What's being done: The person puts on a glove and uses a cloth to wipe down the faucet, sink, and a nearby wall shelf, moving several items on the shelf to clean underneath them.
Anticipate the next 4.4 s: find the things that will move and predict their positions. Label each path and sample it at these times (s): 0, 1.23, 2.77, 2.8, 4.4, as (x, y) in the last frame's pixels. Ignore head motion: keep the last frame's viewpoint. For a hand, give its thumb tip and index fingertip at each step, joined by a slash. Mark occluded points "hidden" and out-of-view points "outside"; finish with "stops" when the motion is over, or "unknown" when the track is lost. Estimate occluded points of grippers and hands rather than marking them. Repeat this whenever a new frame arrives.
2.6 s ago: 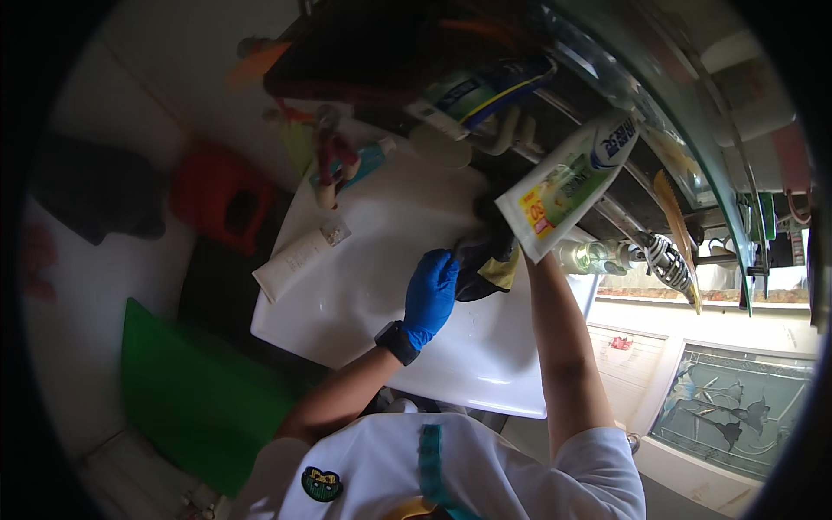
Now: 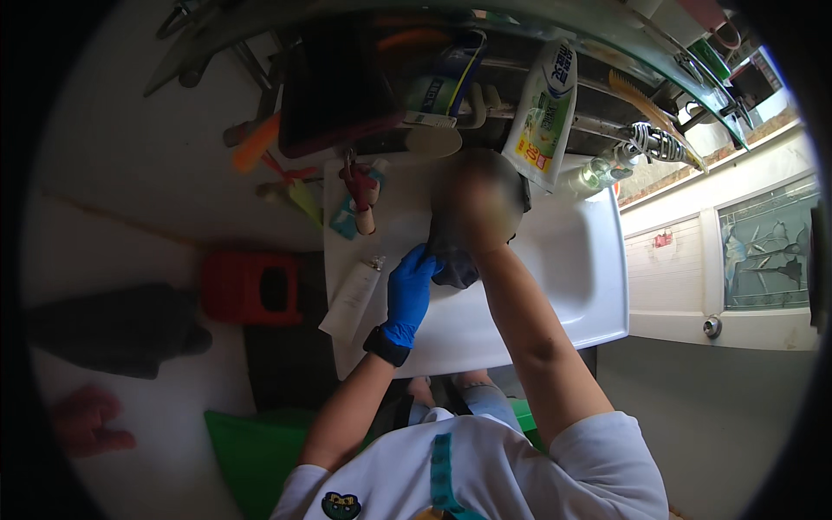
dark grey and yellow-green cloth: (458, 257) (475, 243) (523, 287) (535, 278) (500, 397)
left hand: (433, 259)/(433, 248) (440, 280)/(445, 274) (512, 306)/(505, 286) (518, 300)/(513, 281) (485, 399)/(472, 366)
right hand: (455, 190)/(457, 181) (439, 192)/(444, 173) (552, 288)/(550, 283) (563, 280)/(559, 273) (502, 378)/(484, 382)

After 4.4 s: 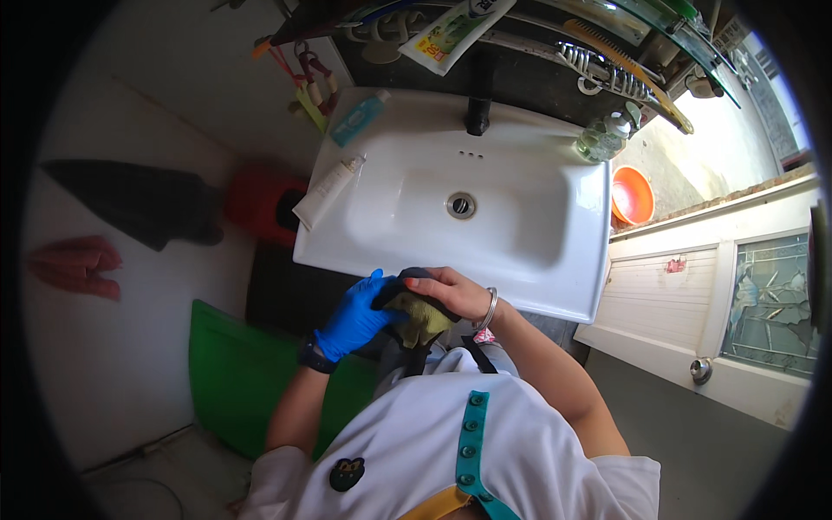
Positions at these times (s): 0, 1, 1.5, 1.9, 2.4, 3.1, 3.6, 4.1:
dark grey and yellow-green cloth: (416, 312) (429, 296) (447, 263) (445, 259) (433, 195) (368, 182) (344, 189) (453, 259)
white tube with teal cap: hidden hidden hidden outside outside (307, 32) (336, 123) (439, 203)
left hand: (402, 311)/(400, 272) (413, 290)/(415, 286) (424, 255)/(436, 244) (427, 244)/(442, 226) (396, 209)/(400, 189) outside (296, 162)/(299, 151) (395, 246)/(399, 248)
right hand: (415, 283)/(405, 290) (512, 300)/(511, 280) (488, 234)/(456, 226) (485, 212)/(446, 228) (438, 209)/(443, 187) (382, 190)/(391, 166) (353, 209)/(361, 161) (532, 224)/(516, 201)

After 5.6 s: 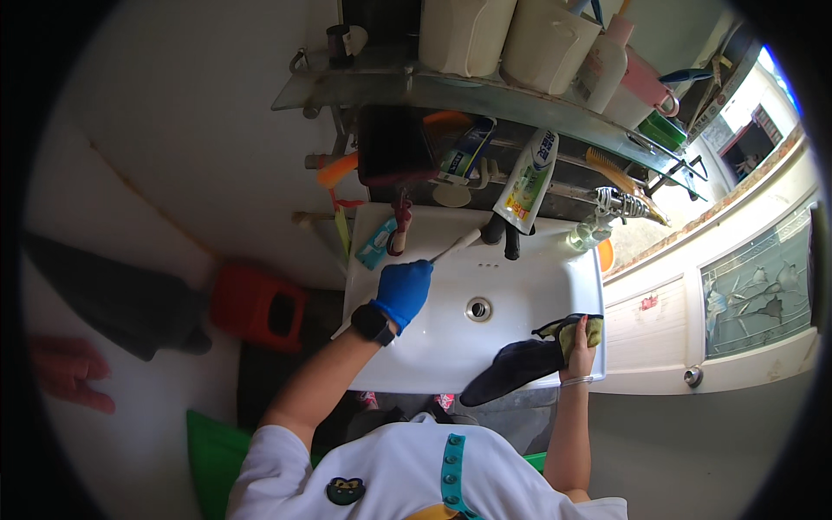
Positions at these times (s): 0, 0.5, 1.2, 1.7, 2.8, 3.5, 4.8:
dark grey and yellow-green cloth: (533, 357) (494, 369) (503, 356) (493, 359) (516, 360) (518, 347) (513, 345)
white tube with teal cap: (454, 247) (465, 225) (459, 229) stops
small dark bottle with silver-white end: (341, 44) (341, 44) (341, 44) hidden (503, 332) (494, 324) (501, 323)
left hand: (425, 277)/(426, 276) (447, 247)/(444, 222) (334, 27)/outside (384, 46)/(364, 36) (509, 349)/(526, 315) (506, 339)/(509, 308) (515, 333)/(518, 307)
right hand: (583, 319)/(577, 317) (500, 379)/(501, 358) (556, 325)/(533, 309) (531, 334)/(517, 327) (552, 324)/(526, 316) (539, 327)/(523, 324) (515, 315)/(511, 310)

